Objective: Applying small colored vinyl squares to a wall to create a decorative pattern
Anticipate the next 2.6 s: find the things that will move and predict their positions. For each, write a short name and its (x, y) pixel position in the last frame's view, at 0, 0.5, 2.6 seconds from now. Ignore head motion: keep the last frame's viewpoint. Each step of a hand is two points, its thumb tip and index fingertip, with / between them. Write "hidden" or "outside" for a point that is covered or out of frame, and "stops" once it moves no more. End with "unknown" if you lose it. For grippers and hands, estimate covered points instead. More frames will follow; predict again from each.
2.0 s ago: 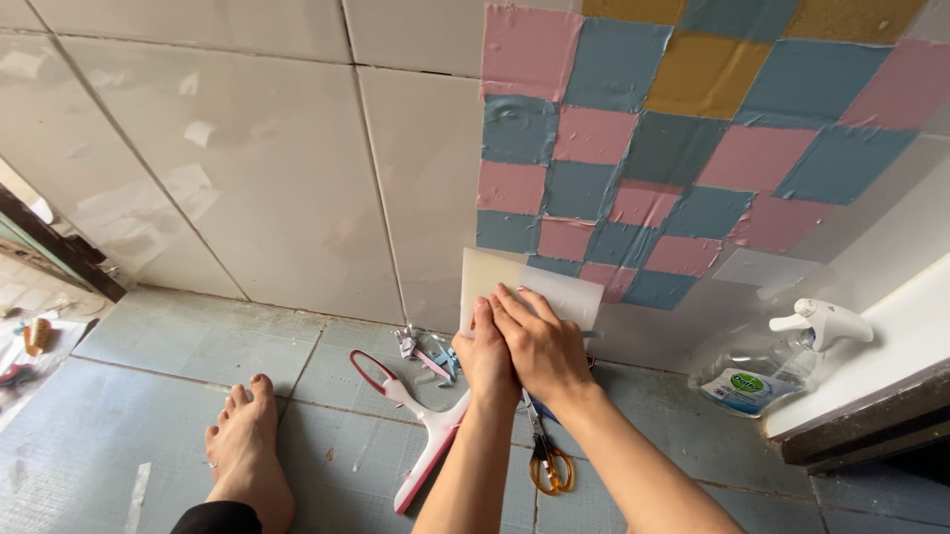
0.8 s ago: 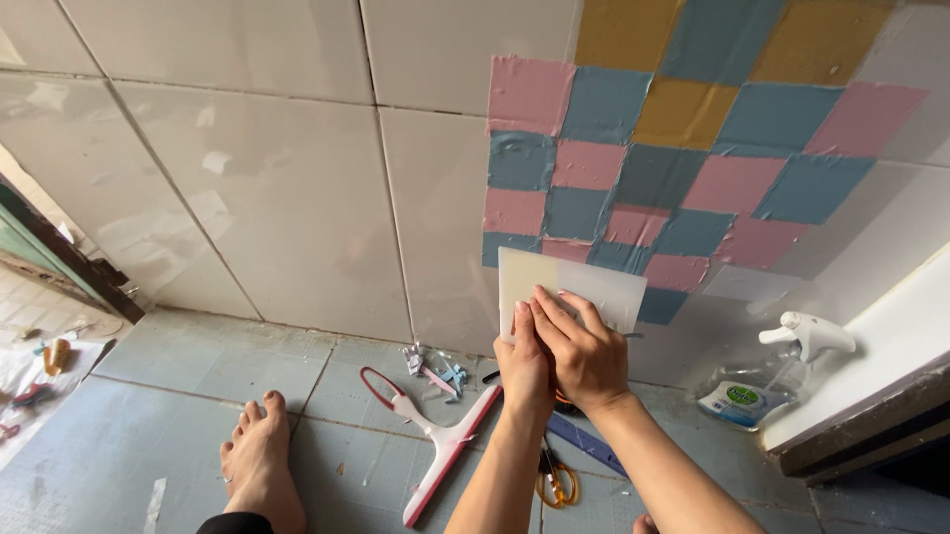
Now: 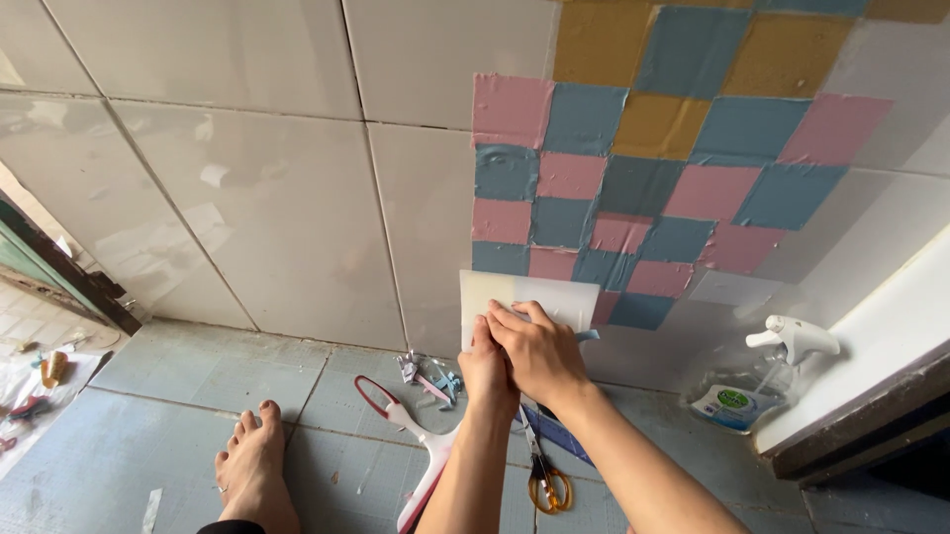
white plastic scraper with slotted grip: (527, 314) (512, 308) (627, 354)
light blue vinyl scrap: (588, 335) (571, 316) (778, 317)
left hand: (483, 306)/(497, 328) (471, 291)/(483, 317) outside/(611, 526)
right hand: (507, 333)/(485, 318) (497, 322)/(474, 312) (695, 385)/(698, 375)

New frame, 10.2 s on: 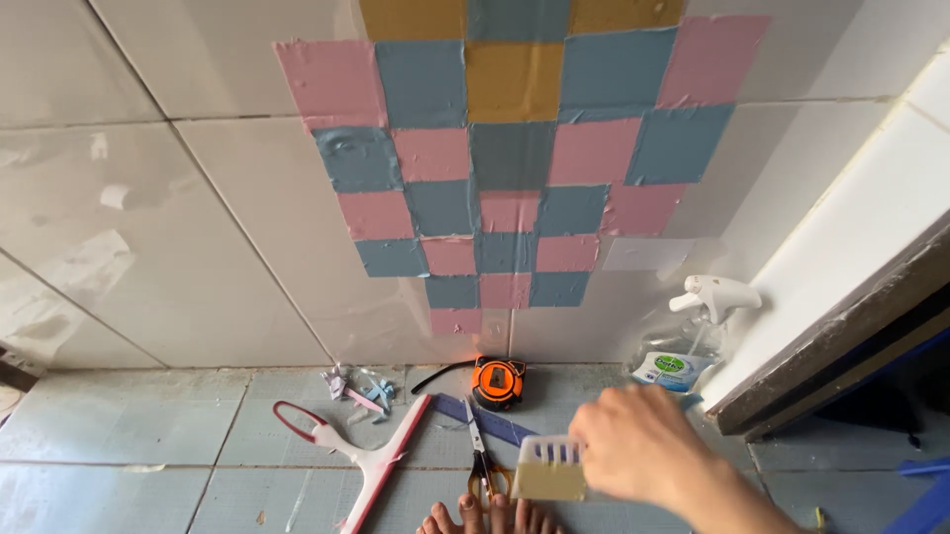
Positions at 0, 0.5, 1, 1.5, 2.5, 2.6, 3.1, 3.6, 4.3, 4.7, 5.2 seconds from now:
white plastic scraper with slotted grip: (552, 467) (529, 508) outside stops
white backing paper piece: (649, 254) (649, 254) (612, 244) stops
right hand: (592, 445)/(592, 450) (472, 473)/(488, 461) (636, 251)/(648, 245) (646, 254)/(654, 237) (648, 253)/(637, 251) (652, 253)/(638, 251) (654, 243)/(644, 246) (648, 248)/(667, 236) (650, 255)/(655, 255) (644, 257)/(648, 245) (641, 265)/(636, 262)

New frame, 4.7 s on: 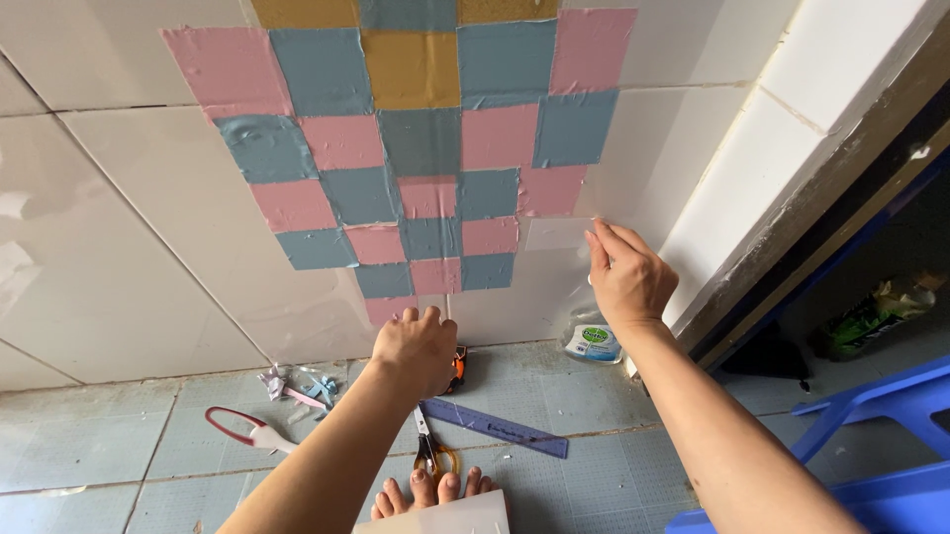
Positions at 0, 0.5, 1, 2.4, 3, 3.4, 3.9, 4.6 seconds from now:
left hand: (447, 372)/(434, 343) (452, 376)/(437, 344) (446, 387)/(430, 359) (460, 292)/(469, 284) (431, 325)/(421, 295) (400, 356)/(390, 332) (391, 357)/(374, 336) (408, 343)/(405, 317)
right hand: (590, 237)/(594, 225) (590, 245)/(585, 242) (597, 234)/(600, 221) (577, 261)/(599, 219) (594, 237)/(609, 225) (605, 228)/(608, 224) (602, 235)/(605, 235) (594, 240)/(596, 225)

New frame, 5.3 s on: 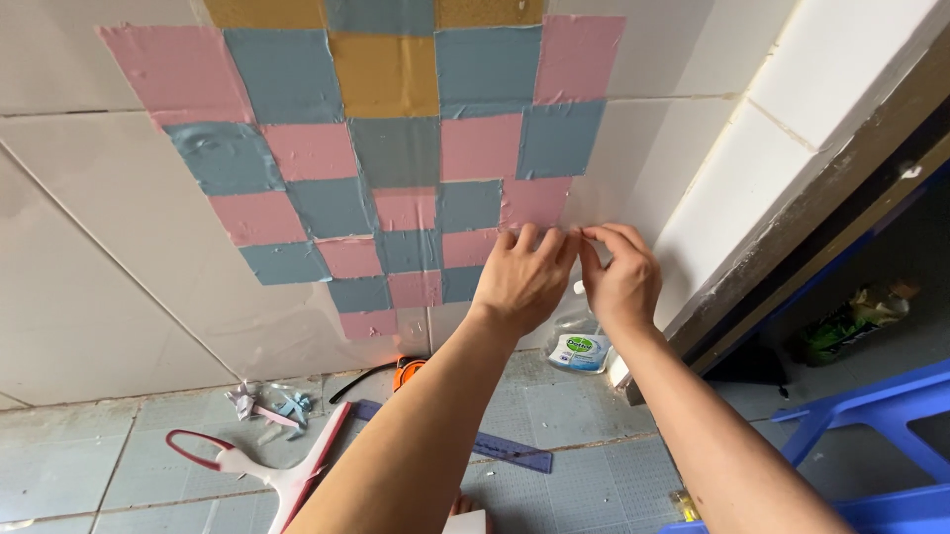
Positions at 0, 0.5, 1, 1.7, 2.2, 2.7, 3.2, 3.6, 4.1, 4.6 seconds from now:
white backing paper piece: (576, 237) (544, 240) (539, 242) (544, 239) (528, 284) (420, 402) (438, 426) (446, 485) (440, 506) (441, 504)
left hand: (552, 264)/(569, 232) (546, 321)/(530, 290) (485, 371)/(500, 363) (396, 425)/(392, 393) (452, 445)/(444, 404) (399, 407)/(408, 408) (408, 449)/(429, 412) (423, 463)/(445, 473) (401, 492)/(410, 466) (407, 492)/(419, 476)
right hand: (577, 239)/(582, 234) (582, 238)/(588, 240) (575, 238)/(587, 237) (576, 258)/(583, 258) (549, 304)/(550, 308) (454, 425)/(450, 429) (480, 409)/(459, 402) (492, 377)/(439, 368) (455, 462)/(437, 444) (455, 465)/(442, 449)

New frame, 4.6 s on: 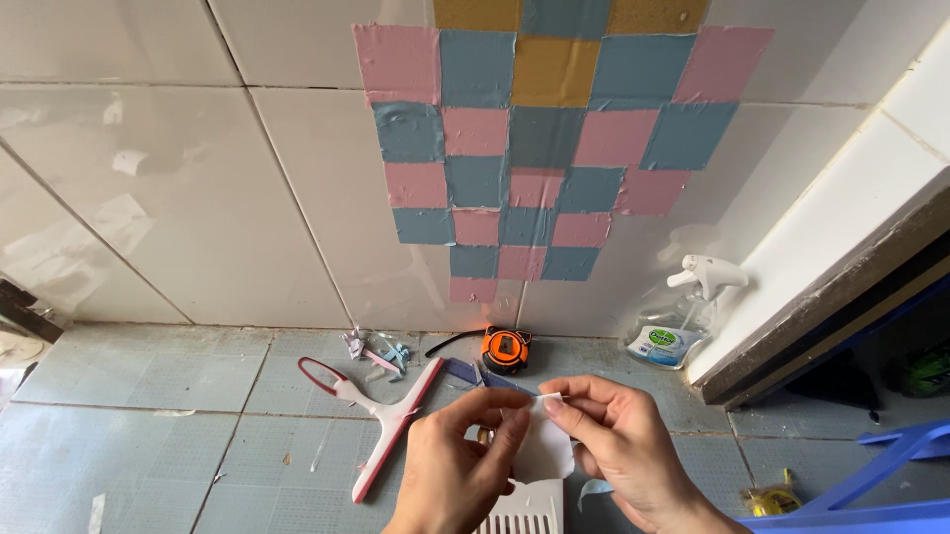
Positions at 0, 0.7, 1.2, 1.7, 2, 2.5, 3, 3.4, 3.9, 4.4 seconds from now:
white backing paper piece: (543, 442) (543, 436) (541, 443) (549, 430) (553, 415) (548, 421) (546, 435) (538, 413) (488, 336) (493, 294)
left hand: (519, 424)/(525, 415) (511, 422)/(498, 381) (510, 431)/(526, 413) (518, 439)/(548, 415) (550, 447)/(548, 407) (524, 439)/(546, 413) (509, 446)/(539, 428) (519, 429)/(528, 376) (485, 337)/(485, 333) (478, 297)/(488, 289)
right hand: (554, 414)/(541, 400) (564, 412)/(552, 397) (574, 423)/(544, 379) (562, 423)/(549, 398) (571, 415)/(569, 394) (568, 429)/(568, 417) (582, 425)/(559, 420) (563, 417)/(561, 399) (505, 340)/(487, 336) (495, 304)/(487, 292)

